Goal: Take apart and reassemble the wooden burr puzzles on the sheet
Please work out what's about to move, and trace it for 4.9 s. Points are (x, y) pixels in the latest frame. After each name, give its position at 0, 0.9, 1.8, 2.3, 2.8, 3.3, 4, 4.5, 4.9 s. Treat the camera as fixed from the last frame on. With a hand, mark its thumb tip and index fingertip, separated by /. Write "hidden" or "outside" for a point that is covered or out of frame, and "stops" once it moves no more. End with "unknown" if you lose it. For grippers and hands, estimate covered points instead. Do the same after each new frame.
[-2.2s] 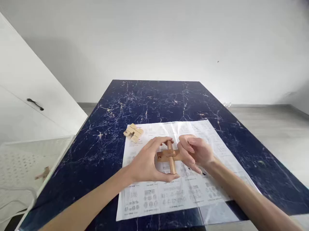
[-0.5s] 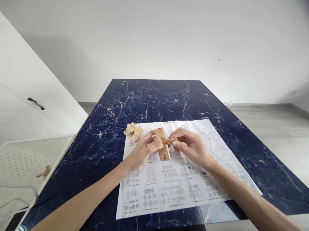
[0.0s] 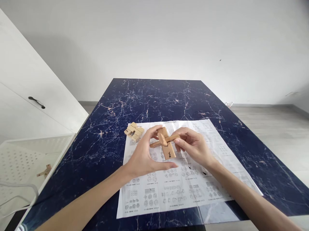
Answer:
slotted wooden plate with black logo: (167, 146) (167, 147) (166, 146) (167, 147) (165, 142) (161, 138) (161, 138) (164, 141) (163, 140)
notched wooden plate: (162, 142) (164, 139) (164, 138) (164, 139) (161, 137) (158, 133) (158, 133) (161, 136) (161, 134)
slotted wooden plate: (162, 139) (162, 137) (163, 136) (164, 137) (168, 131) (180, 121) (172, 134) hidden hidden
left hand: (178, 167)/(164, 127) (178, 163)/(165, 131) (177, 162)/(165, 131) (177, 163)/(166, 131) (175, 158)/(163, 127) (171, 150)/(158, 124) (171, 149)/(157, 124) (173, 154)/(161, 127) (174, 154)/(160, 125)
right hand: (174, 140)/(173, 139) (171, 138)/(171, 139) (166, 148)/(165, 136) (168, 145)/(162, 142) (170, 142)/(166, 136) (177, 132)/(175, 125) (172, 135)/(170, 132) (170, 137)/(170, 135) (171, 139)/(169, 146)

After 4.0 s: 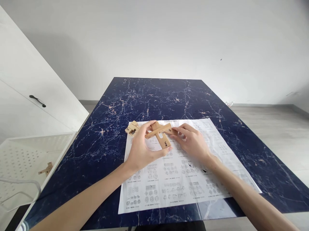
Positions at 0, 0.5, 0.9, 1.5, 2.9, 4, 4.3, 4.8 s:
slotted wooden plate with black logo: (161, 136) (164, 139) (164, 138) (162, 136) hidden (164, 156) (160, 149) (154, 139)
notched wooden plate: (158, 131) (162, 134) (161, 132) (164, 138) (176, 124) (168, 138) (161, 133) (152, 127)
slotted wooden plate: (172, 133) hidden hidden hidden (166, 133) (166, 148) (161, 142) (153, 133)
left hand: (171, 147)/(158, 123) (173, 152)/(162, 125) (174, 151)/(161, 123) (172, 145)/(166, 129) (150, 124)/(154, 129) (171, 155)/(170, 144) (170, 156)/(175, 146) (160, 140)/(161, 131)
right hand: (172, 134)/(171, 131) (170, 135)/(171, 134) (171, 137)/(169, 144) (169, 145)/(171, 150) (182, 122)/(184, 132) (171, 137)/(164, 137) (172, 135)/(168, 133) (172, 137)/(168, 135)

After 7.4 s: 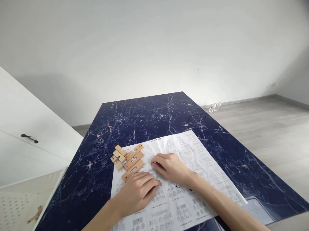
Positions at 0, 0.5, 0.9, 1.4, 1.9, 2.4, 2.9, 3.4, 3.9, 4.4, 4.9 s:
bunch of pale wooden burr blocks: (119, 157) (119, 157) (119, 157) (119, 157) (120, 156) (122, 155) (120, 154) (116, 152) (114, 153) (129, 161) (161, 168)
left hand: (156, 186)/(160, 188) (156, 185)/(159, 189) (155, 186)/(158, 189) (155, 186)/(158, 188) (133, 155)/(129, 147) (131, 152)/(122, 144) (127, 151)/(122, 146) (124, 151)/(117, 144) (124, 152)/(115, 148) (141, 165)/(134, 152) (174, 181)/(164, 158)
right hand: (155, 163)/(154, 167) (155, 163)/(153, 168) (155, 163)/(153, 168) (155, 163)/(153, 168) (155, 163)/(153, 168) (155, 163)/(153, 168) (156, 163)/(153, 168) (156, 163)/(153, 168) (156, 163)/(153, 168) (155, 163)/(153, 169) (162, 146)/(162, 150)

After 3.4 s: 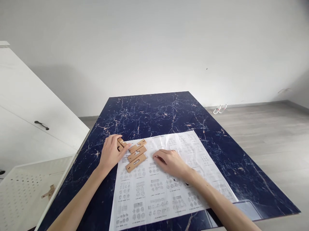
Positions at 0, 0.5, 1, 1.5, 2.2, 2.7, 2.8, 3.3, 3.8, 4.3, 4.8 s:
bunch of pale wooden burr blocks: (121, 144) (119, 145) (133, 153) (161, 162) (155, 158) (152, 158) (152, 158) (152, 158) (150, 157) stops
left hand: (128, 144)/(123, 137) (128, 145)/(120, 141) (144, 158)/(138, 145) (173, 174)/(165, 153) (164, 166)/(159, 151) (158, 173)/(153, 149) (155, 172)/(151, 149) (155, 170)/(150, 150) (153, 165)/(149, 145) (148, 155)/(152, 147) (148, 155)/(152, 148)
right hand: (157, 157)/(154, 162) (157, 157)/(154, 161) (157, 157)/(154, 162) (164, 142)/(163, 146) (162, 146)/(161, 150) (161, 149)/(160, 151) (161, 149)/(160, 151) (161, 149)/(160, 152) (160, 151)/(159, 150) (159, 151)/(156, 150) (157, 153)/(155, 154)

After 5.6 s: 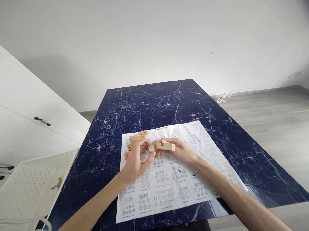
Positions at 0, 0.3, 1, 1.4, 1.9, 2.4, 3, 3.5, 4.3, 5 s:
bunch of pale wooden burr blocks: (152, 148) (149, 152) (142, 139) (146, 142) (149, 143) (153, 146) (153, 148) stops
pale notched wooden bar: (166, 146) (161, 152) (158, 153) (157, 147) (156, 146) stops
left hand: (153, 153)/(149, 142) (159, 159)/(154, 147) (140, 140)/(148, 138) (145, 144)/(148, 134) (148, 144)/(149, 134) (150, 149)/(152, 137) (158, 158)/(153, 137) (159, 160)/(153, 140) stops
right hand: (160, 144)/(155, 149) (156, 147)/(153, 153) (156, 145)/(153, 145) (162, 136)/(159, 140) (161, 140)/(160, 146) (159, 145)/(158, 148) (158, 146)/(159, 146) (156, 150)/(159, 150) (157, 151)/(158, 148) (157, 149)/(158, 147)

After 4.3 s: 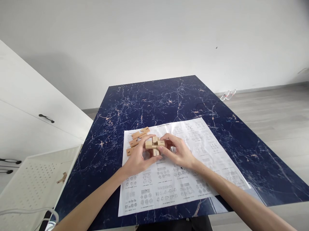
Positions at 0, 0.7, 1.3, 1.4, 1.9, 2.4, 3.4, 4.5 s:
bunch of pale wooden burr blocks: (155, 146) (155, 146) (155, 146) (155, 146) (155, 148) (155, 149) (146, 138) (147, 138)
pale notched wooden bar: (155, 144) (155, 143) (156, 143) (156, 143) (155, 144) (155, 146) (146, 135) (146, 135)
pale notched wooden bar: hidden hidden hidden hidden hidden hidden (157, 146) (161, 139)
left hand: (161, 156)/(155, 137) (160, 156)/(155, 137) (161, 157)/(156, 138) (161, 158)/(156, 138) (161, 161)/(157, 140) (161, 165)/(158, 142) (152, 145)/(148, 132) (153, 146)/(148, 131)
right hand: (158, 147)/(159, 144) (159, 146)/(160, 143) (159, 145)/(161, 144) (159, 145)/(161, 144) (159, 145)/(161, 147) (159, 147)/(162, 150) (162, 140)/(163, 139) (163, 148)/(159, 133)

